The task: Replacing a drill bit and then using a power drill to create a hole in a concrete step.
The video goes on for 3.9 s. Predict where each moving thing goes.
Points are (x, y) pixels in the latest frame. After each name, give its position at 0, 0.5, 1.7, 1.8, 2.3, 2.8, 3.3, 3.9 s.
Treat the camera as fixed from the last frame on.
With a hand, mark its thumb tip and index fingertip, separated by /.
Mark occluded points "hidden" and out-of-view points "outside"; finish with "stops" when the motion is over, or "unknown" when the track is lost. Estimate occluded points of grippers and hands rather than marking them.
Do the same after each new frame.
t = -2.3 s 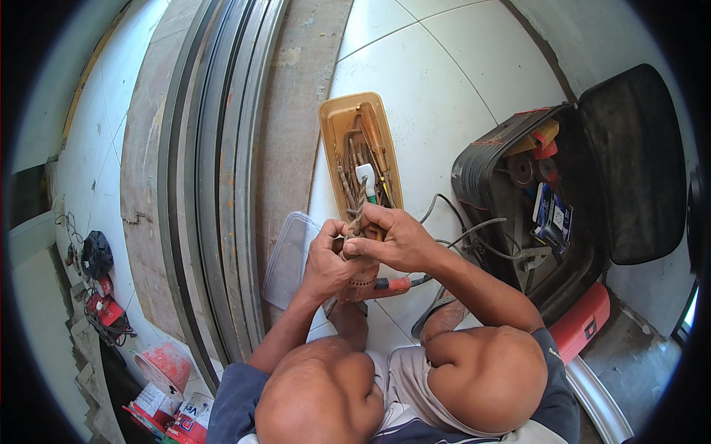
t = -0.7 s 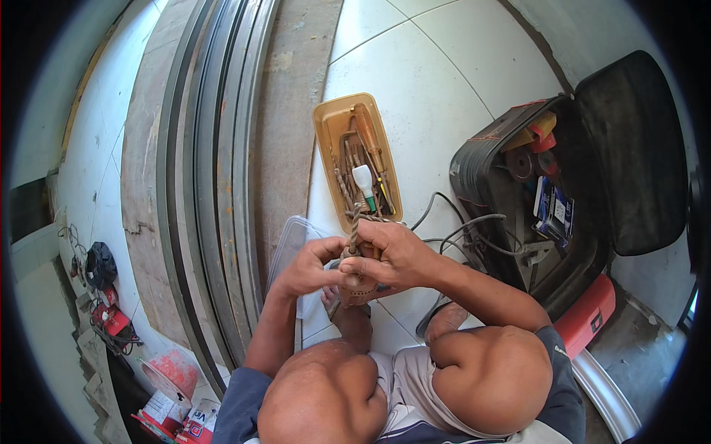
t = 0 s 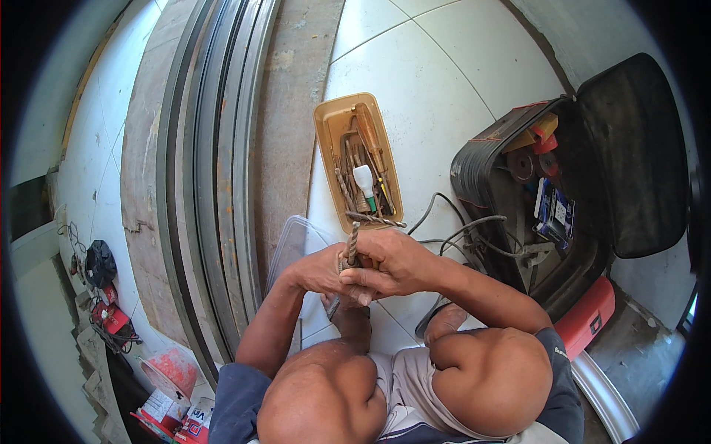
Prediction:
red electric drill: (354, 295) (347, 298) (349, 273) (346, 277) (346, 275) (344, 273) (354, 283) (355, 293)
steel twist drill bit: (353, 239) (341, 243) (321, 190) (316, 193) (319, 186) (316, 185) (332, 222) (351, 230)
second steel twist drill bit: (343, 189) (343, 189) (350, 209) (335, 219) (335, 219) (332, 216) (352, 180) (352, 180)
left hand: (367, 301)/(373, 275) (367, 286)/(361, 274) (329, 221)/(346, 207) (326, 220)/(343, 206) (329, 221)/(349, 218) (325, 217)/(345, 214) (365, 259)/(354, 238) (371, 284)/(377, 258)
right hand: (345, 280)/(350, 261) (338, 274)/(352, 255) (367, 236)/(358, 221) (354, 250)/(342, 239) (351, 252)/(349, 247) (348, 244)/(348, 238) (343, 243)/(358, 221) (343, 262)/(353, 246)

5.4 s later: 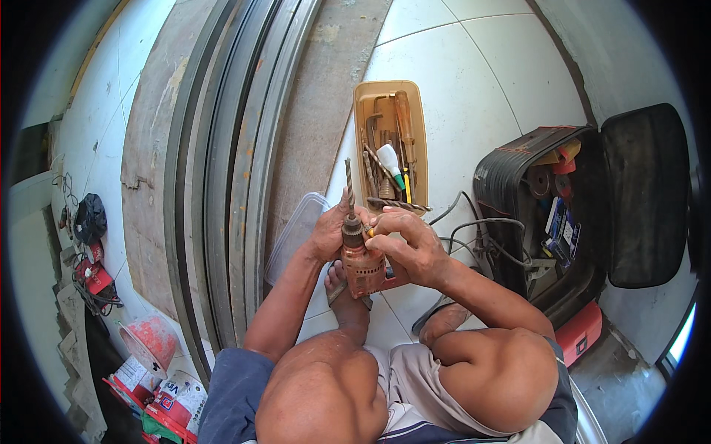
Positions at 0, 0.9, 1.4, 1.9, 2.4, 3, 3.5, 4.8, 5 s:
red electric drill: (363, 268) (365, 268) (365, 266) (377, 282) (379, 291) (353, 288) (356, 294) (349, 297) (344, 302)
steel twist drill bit: (349, 183) (347, 171) (346, 170) (372, 171) (375, 184) (363, 196) (376, 200) (344, 202) (336, 203)
left hand: (342, 188)/(368, 224) (356, 236)/(358, 204) (350, 220)/(357, 201) (379, 220)/(373, 206) (385, 216)/(379, 219) (334, 211)/(363, 228) (375, 251)/(376, 227) (342, 234)/(352, 239) (338, 232)/(347, 239)
right hand: (379, 257)/(374, 242) (375, 234)/(359, 215) (373, 237)/(356, 218) (373, 232)/(379, 223) (378, 237)/(388, 231) (382, 254)/(373, 242) (377, 248)/(381, 238) (351, 259)/(359, 255) (342, 258)/(350, 256)

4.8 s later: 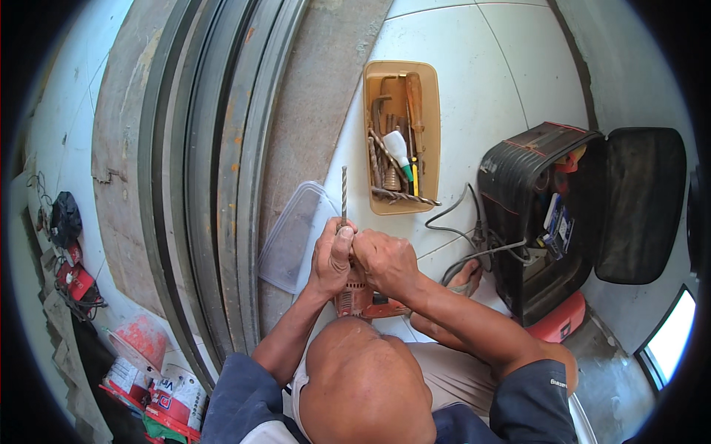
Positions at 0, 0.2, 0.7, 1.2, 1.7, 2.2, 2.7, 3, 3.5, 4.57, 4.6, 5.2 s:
red electric drill: (353, 294) (347, 299) (341, 307) (343, 284) (355, 296) (359, 294) (365, 310) (379, 313) (381, 313) (367, 288) stops
steel twist drill bit: (344, 192) (335, 193) (301, 202) (311, 198) (342, 196) (362, 198) (401, 217) (394, 212) (395, 213) (370, 196) (369, 197) (352, 192)
yellow-handled chuck key: hidden hidden hidden (335, 236) (344, 250) (356, 245) hidden hidden hidden (414, 225) (415, 208) (382, 224)
left hand: (346, 230)/(352, 230) (339, 226)/(347, 230) (325, 225)/(324, 228) (281, 233)/(330, 228) (358, 261)/(352, 226) (367, 249)/(367, 229) (386, 267)/(382, 250) (387, 270)/(384, 253) (379, 280)/(379, 261) (379, 254)/(366, 232) (379, 255)/(366, 232) (361, 248)/(357, 225)
right hand: (354, 254)/(363, 251) (343, 253)/(353, 252) (323, 253)/(329, 253) (345, 249)/(349, 242) (366, 261)/(368, 251) (377, 248)/(377, 233) (354, 325)/(358, 299) (345, 308)/(349, 286) (335, 276)/(356, 271) (410, 195)/(396, 191) (400, 207)/(390, 205) (380, 231)/(373, 214)

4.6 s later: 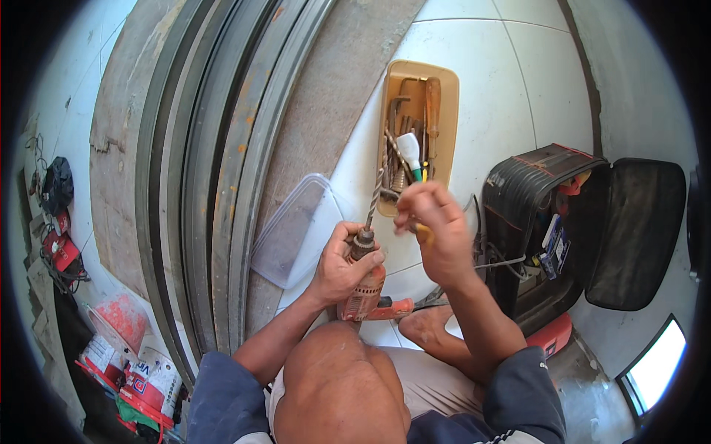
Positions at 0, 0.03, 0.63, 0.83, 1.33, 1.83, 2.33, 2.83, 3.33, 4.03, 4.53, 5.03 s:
red electric drill: (363, 291) (362, 291) (359, 287) (356, 287) (360, 291) (363, 296) (359, 308) (364, 317) (369, 306) (366, 303) (362, 302) (356, 307)
steel twist drill bit: (375, 196) (375, 197) (358, 190) (352, 189) (368, 189) (389, 196) (399, 220) (405, 220) (407, 210) (398, 208) (396, 205) (382, 214)
yellow-handled chuck key: (422, 230) (423, 213) (386, 226) (369, 230) hidden hidden hidden hidden hidden hidden hidden hidden
left hand: (379, 257)/(368, 233) (379, 257)/(368, 232) (361, 249)/(358, 225) (359, 250)/(356, 224) (380, 253)/(366, 226) (393, 252)/(381, 234) (398, 280)/(389, 243) (378, 273)/(382, 240) (353, 257)/(380, 239) (382, 279)/(388, 262) (378, 273)/(387, 248) (329, 274)/(358, 230)
right hand: (422, 199)/(407, 194) (408, 210)/(397, 207) (383, 233)/(379, 214) (375, 241)/(371, 223) (380, 249)/(366, 216) (393, 254)/(376, 223) (357, 317)/(347, 276) (340, 309)/(336, 274) (335, 267)/(348, 255) (344, 238)/(349, 235) (349, 228)/(355, 223) (344, 256)/(340, 252)

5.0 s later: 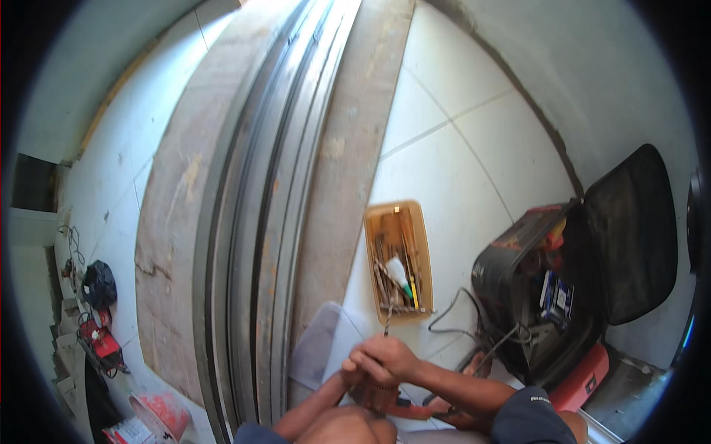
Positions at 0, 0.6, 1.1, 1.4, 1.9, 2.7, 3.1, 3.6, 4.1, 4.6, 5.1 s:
red electric drill: (378, 396) (381, 386) (382, 388) (381, 387) (379, 387) (373, 388) (366, 379) (372, 381) (360, 392) hidden hidden
steel twist drill bit: (388, 322) (391, 321) (390, 318) (389, 315) (380, 314) (363, 312) (334, 314) (340, 308) hidden hidden hidden
black drill power cord: (472, 333) (472, 333) (472, 333) (472, 333) (472, 333) (472, 333) (472, 333) (470, 325) (475, 317) hidden hidden
left hand: (350, 373)/(373, 337) (353, 368)/(380, 334) (338, 364)/(368, 344) (321, 373)/(351, 361) (349, 328)/(387, 324) (349, 337)/(374, 341) (345, 336)/(349, 337) (352, 346)/(357, 342) (387, 383)/(364, 367) unknown
right hand: (357, 358)/(354, 356) (352, 370)/(353, 357) (354, 354)/(356, 348) (357, 349)/(358, 342) (358, 357)/(361, 341) (371, 358)/(375, 344) (441, 353)/(442, 328) (518, 325)/(514, 331) (559, 345)/(557, 340) unknown

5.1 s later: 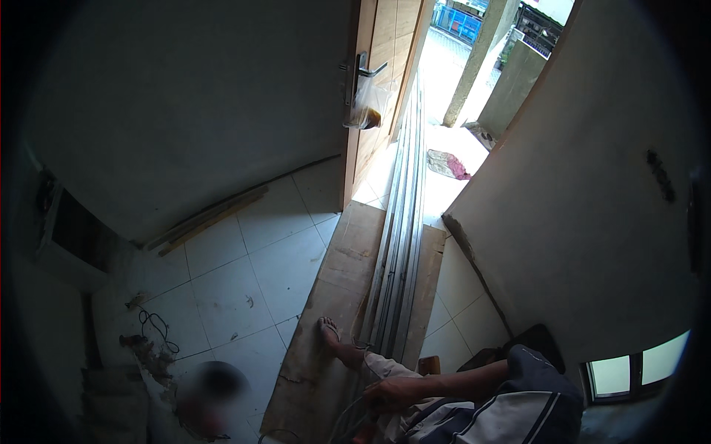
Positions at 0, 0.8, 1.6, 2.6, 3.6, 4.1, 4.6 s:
red electric drill: outside (117, 344) (81, 356) (148, 370) (122, 341) (124, 350) (139, 366)
black drill power cord: (353, 411) (148, 269) (121, 301) (141, 318) (150, 340) stops
left hand: (300, 429)/(303, 424) (115, 322)/(121, 323) (81, 355)/(84, 358) (151, 369)/(154, 371) (120, 341)/(123, 339) (130, 376)/(129, 367) (133, 368)/(144, 370)
right hand: (376, 411)/(371, 407) (157, 251)/(163, 251) (118, 249)/(118, 247) (135, 292)/(134, 290) (134, 280)/(132, 281) (120, 335)/(127, 346) (132, 352)/(134, 359)

